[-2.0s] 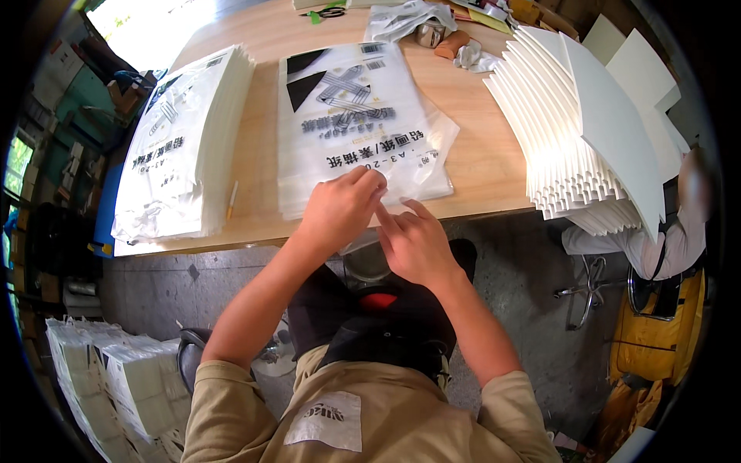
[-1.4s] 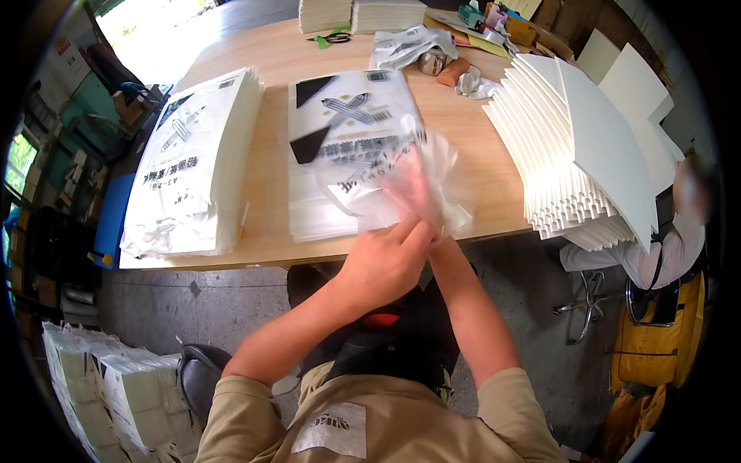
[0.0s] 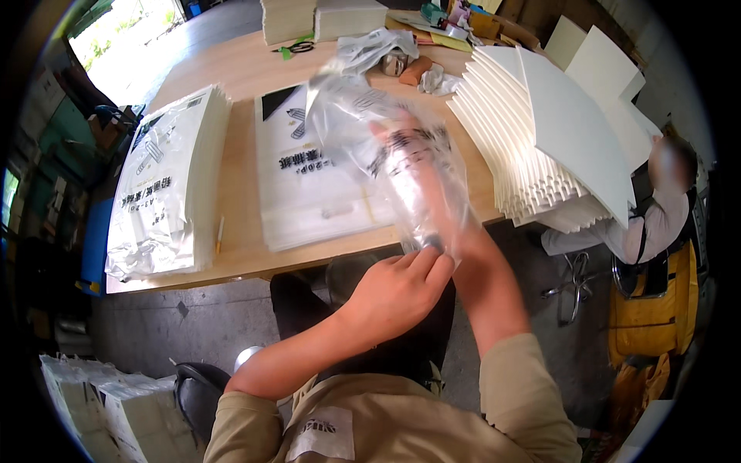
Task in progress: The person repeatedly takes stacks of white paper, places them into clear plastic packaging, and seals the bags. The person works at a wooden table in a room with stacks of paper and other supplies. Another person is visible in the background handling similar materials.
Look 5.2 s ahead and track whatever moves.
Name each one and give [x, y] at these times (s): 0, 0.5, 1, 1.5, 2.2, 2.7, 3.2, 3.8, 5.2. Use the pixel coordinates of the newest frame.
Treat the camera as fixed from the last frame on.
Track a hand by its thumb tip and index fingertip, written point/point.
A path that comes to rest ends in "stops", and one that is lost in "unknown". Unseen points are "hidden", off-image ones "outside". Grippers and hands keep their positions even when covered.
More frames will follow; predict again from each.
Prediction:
clear printed plastic bag: [391, 150] [419, 135] [413, 142] [401, 141] [348, 137] [353, 145] [360, 156] stops
bundle of white paper sheets: [579, 125] [579, 125] [579, 125] [579, 125] [579, 125] [579, 125] [579, 125] [579, 125] [589, 166]
left hand: [431, 283]/[440, 272] [442, 304]/[455, 295] [461, 332]/[473, 316] [413, 291]/[424, 282] [343, 220]/[346, 219] [314, 148]/[313, 147] [339, 228]/[335, 180] [494, 113]/[493, 122] [554, 168]/[556, 140]
right hand: [389, 110]/[412, 85] [379, 87]/[411, 63] [369, 89]/[394, 68] [366, 78]/[381, 62] [324, 110]/[337, 95] [354, 122]/[349, 115] [502, 235]/[466, 230] [637, 229]/[626, 231] [625, 225]/[626, 201]

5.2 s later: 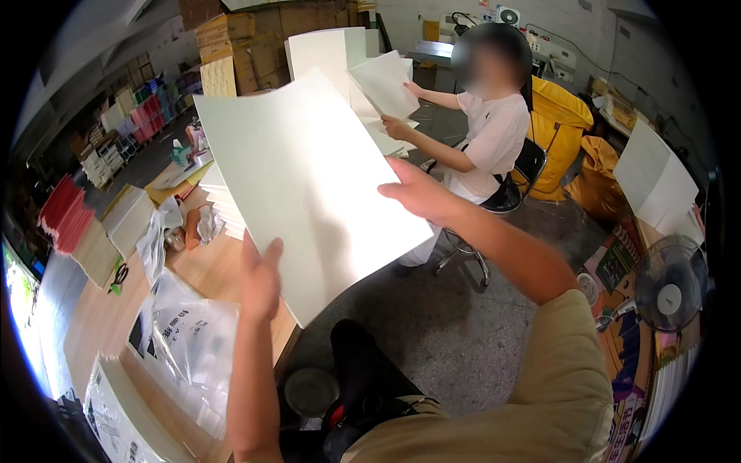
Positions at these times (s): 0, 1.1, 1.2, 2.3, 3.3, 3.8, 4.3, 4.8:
clear printed plastic bag: [191, 341] [191, 341] [191, 341] [191, 341] [192, 350] [197, 350] [212, 342] [211, 311]
bundle of white paper sheets: [315, 191] [340, 286] [339, 289] [339, 314] [304, 359] [288, 332] [260, 332] [226, 313]
left hand: [279, 242]/[269, 214] [385, 370]/[301, 338] [379, 372]/[301, 337] [362, 366]/[324, 342] [226, 387]/[216, 384] [253, 376]/[247, 375] [316, 368]/[312, 356] [307, 396]/[305, 390]
right hand: [382, 190]/[370, 169] [384, 354]/[378, 308] [383, 354]/[378, 312] [395, 346]/[388, 331] [385, 356]/[380, 345] [357, 345]/[359, 334] [310, 341]/[308, 335] [248, 327]/[252, 312]

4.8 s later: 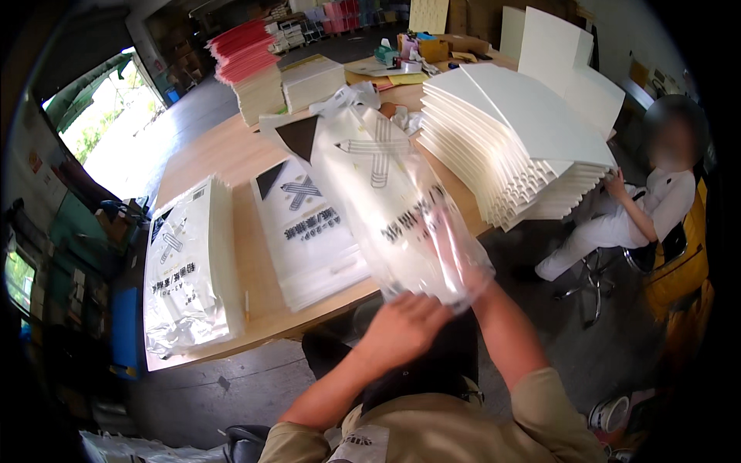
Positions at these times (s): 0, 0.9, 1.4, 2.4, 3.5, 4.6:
clear printed plastic bag: [388, 191] [350, 207] [356, 222] [360, 233] [350, 229] [171, 246]
bundle of white paper sheets: [394, 203] [356, 213] [359, 224] [360, 231] [350, 227] [172, 243]
left hand: [437, 320]/[443, 313] [351, 252]/[348, 253] [348, 292]/[346, 292] [387, 297]/[388, 288] [319, 301]/[307, 295] [140, 309]/[137, 298]
right hand: [412, 226]/[422, 216] [370, 200]/[385, 185] [372, 229]/[389, 202] [404, 302]/[400, 310] [423, 235]/[431, 233] [204, 261]/[210, 253]

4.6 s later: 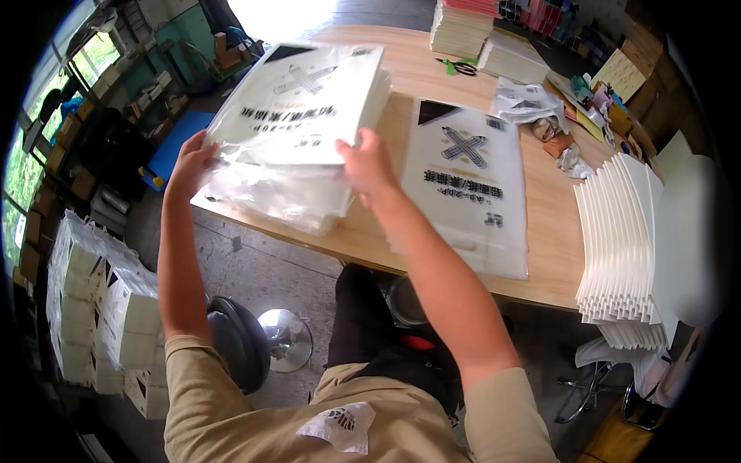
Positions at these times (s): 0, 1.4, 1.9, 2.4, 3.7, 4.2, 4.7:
clear printed plastic bag: [299, 104] [297, 125] stops
bundle of white paper sheets: [301, 102] [298, 122] stops
clear printed plastic bag: [465, 185] [465, 185] [465, 185] [506, 205] [477, 202] [493, 195] [506, 196]
left hand: [220, 144]/[222, 132] [207, 172]/[198, 156] [440, 269]/[450, 252] [440, 256]/[440, 252] [449, 230]/[449, 230] [470, 173]/[467, 169] [472, 194]/[471, 192]
right hand: [339, 144]/[346, 139] [391, 249]/[394, 226] [489, 290]/[500, 274] [485, 292]/[499, 271] [455, 260]/[456, 249] [448, 262]/[452, 245] [455, 245]/[456, 241]

